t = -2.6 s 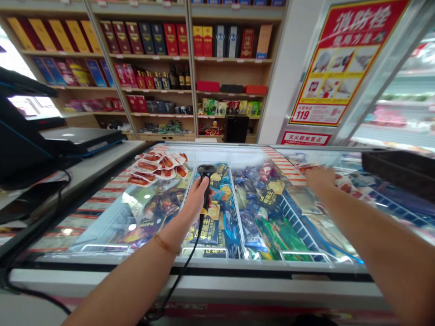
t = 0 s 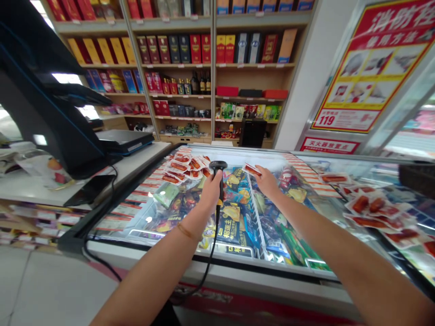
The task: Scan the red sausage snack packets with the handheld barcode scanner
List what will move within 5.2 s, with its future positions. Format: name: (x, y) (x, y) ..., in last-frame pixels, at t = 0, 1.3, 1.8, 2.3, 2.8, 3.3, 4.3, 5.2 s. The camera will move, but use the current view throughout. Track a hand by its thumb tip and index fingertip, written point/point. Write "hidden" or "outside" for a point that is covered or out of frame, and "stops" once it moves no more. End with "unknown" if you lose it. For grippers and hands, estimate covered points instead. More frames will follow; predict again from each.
black handheld barcode scanner: (219, 177) (229, 177) (235, 182) (234, 182) (234, 185) (237, 186) (236, 185) (155, 170)
red sausage snack packet: hidden hidden (325, 177) (273, 176) (250, 184) (261, 176) (260, 175) hidden
left hand: (222, 170)/(221, 178) (231, 171)/(231, 182) (240, 181)/(235, 188) (240, 183)/(235, 189) (239, 183)/(236, 190) (241, 185)/(237, 192) (240, 185)/(236, 191) (157, 166)/(163, 176)
right hand: (255, 174)/(254, 166) (283, 175)/(281, 170) (325, 179)/(325, 179) (273, 178)/(272, 175) (248, 188)/(252, 182) (259, 181)/(260, 176) (262, 181)/(260, 173) unknown

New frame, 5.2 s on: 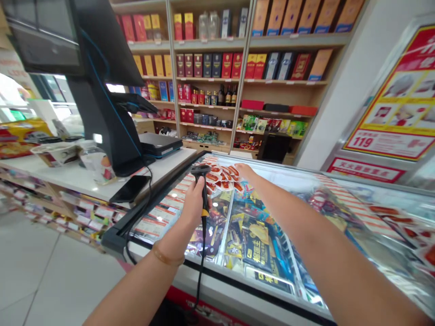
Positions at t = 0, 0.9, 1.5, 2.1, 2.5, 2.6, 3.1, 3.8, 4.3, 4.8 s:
black handheld barcode scanner: (202, 180) (271, 202) (272, 198) (267, 199) (271, 201) (271, 201) (270, 202) (266, 200) (222, 178) (217, 180)
red sausage snack packet: (384, 210) (385, 209) (315, 194) (282, 190) (281, 191) (280, 190) (283, 190) (281, 189) (242, 166) hidden
left hand: (205, 176)/(207, 187) (275, 198)/(271, 206) (279, 202)/(271, 204) (275, 201)/(266, 205) (277, 205)/(269, 208) (277, 205)/(269, 209) (277, 206)/(268, 209) (274, 201)/(266, 206) (225, 172)/(226, 184) (220, 176)/(220, 186)

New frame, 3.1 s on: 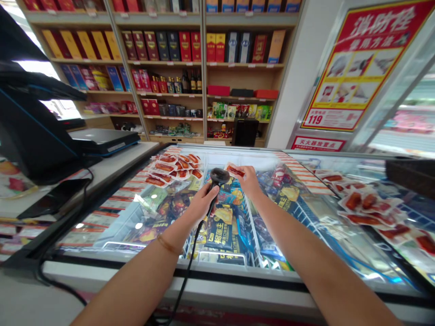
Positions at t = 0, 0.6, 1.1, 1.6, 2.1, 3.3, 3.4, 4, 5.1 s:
black handheld barcode scanner: (217, 184) (213, 182) (153, 166) (145, 170) (222, 184) (218, 187) (218, 187) (223, 187) (153, 174)
red sausage snack packet: (236, 170) (234, 168) (155, 142) hidden hidden hidden hidden hidden hidden
red sausage snack packet: hidden hidden hidden hidden hidden (243, 181) (242, 182) (247, 173) (202, 157)
left hand: (221, 187)/(218, 192) (219, 183)/(215, 189) (153, 159)/(162, 173) (145, 164)/(154, 177) (227, 180)/(224, 188) (223, 185)/(221, 192) (223, 185)/(220, 192) (226, 190)/(226, 192) (154, 167)/(160, 179)
right hand: (238, 176)/(236, 170) (238, 176)/(236, 170) (199, 156)/(198, 151) (192, 158)/(190, 159) (301, 185)/(294, 182) (241, 184)/(244, 183) (244, 188)/(245, 183) (249, 179)/(247, 170) (202, 161)/(204, 152)

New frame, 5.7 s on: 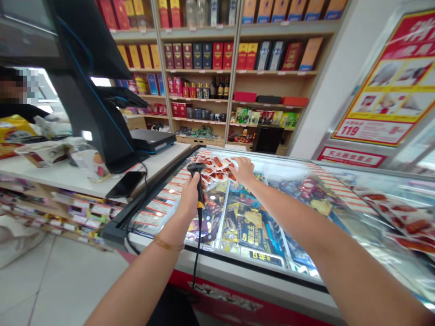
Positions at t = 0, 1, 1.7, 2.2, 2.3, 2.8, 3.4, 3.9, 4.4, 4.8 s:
black handheld barcode scanner: (197, 177) (264, 192) (274, 195) (284, 199) (284, 199) (264, 191) (171, 169) (227, 175) (307, 197) (314, 202)
red sausage snack packet: hidden (370, 221) (291, 188) (292, 186) (293, 186) (286, 183) (212, 162) hidden hidden hidden
left hand: (199, 171)/(201, 181) (272, 188)/(265, 196) (280, 196)/(273, 203) (288, 203)/(279, 207) (288, 204)/(279, 208) (272, 186)/(266, 193) (170, 162)/(175, 170) (228, 167)/(229, 178) (315, 190)/(307, 200) (325, 200)/(314, 206)
right hand: (230, 166)/(231, 160) (366, 223)/(364, 220) (292, 192)/(293, 186) (293, 190)/(293, 183) (293, 190)/(293, 183) (290, 188)/(289, 178) (212, 163)/(214, 157) (246, 168)/(247, 165) (393, 207)/(387, 202) outside/(428, 222)

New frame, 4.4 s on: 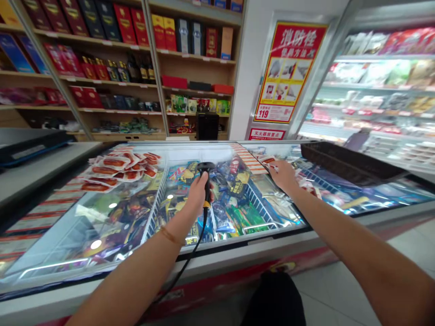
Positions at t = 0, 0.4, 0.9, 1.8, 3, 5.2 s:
black handheld barcode scanner: (206, 177) (210, 180) (208, 180) (173, 181) (141, 173) (185, 180)
red sausage snack packet: hidden hidden (289, 168) (193, 168) (187, 163) hidden
left hand: (209, 169)/(209, 179) (214, 176)/(214, 183) (211, 177)/(211, 186) (176, 181)/(176, 188) (143, 167)/(147, 177) (188, 178)/(189, 184)
right hand: (271, 167)/(270, 165) (299, 177)/(290, 172) (283, 173)/(282, 170) (199, 170)/(194, 166) (190, 163)/(190, 161) (281, 184)/(280, 184)

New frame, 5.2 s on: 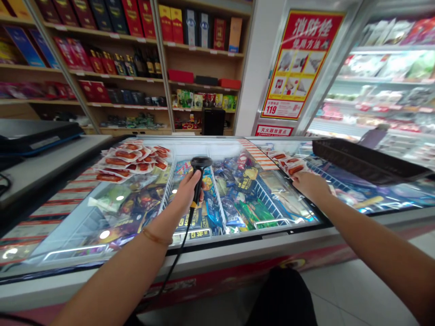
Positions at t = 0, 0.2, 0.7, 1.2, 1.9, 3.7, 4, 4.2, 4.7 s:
black handheld barcode scanner: (198, 172) (198, 172) (194, 173) (197, 174) (208, 174) (55, 171) (105, 163) (147, 160) (189, 169)
red sausage snack packet: (293, 178) (270, 168) (222, 172) (233, 181) (231, 160) (150, 147) hidden hidden hidden
left hand: (202, 170)/(202, 176) (201, 169)/(202, 176) (198, 167)/(198, 175) (202, 171)/(200, 179) (209, 178)/(207, 183) (55, 164)/(76, 179) (103, 155)/(116, 170) (150, 154)/(154, 166) (194, 167)/(193, 176)
right hand: (293, 180)/(292, 179) (278, 165)/(276, 164) (229, 162)/(229, 164) (232, 183)/(238, 179) (233, 164)/(232, 158) (149, 142)/(149, 148) (164, 143)/(161, 147) (198, 160)/(195, 159) (294, 172)/(291, 172)

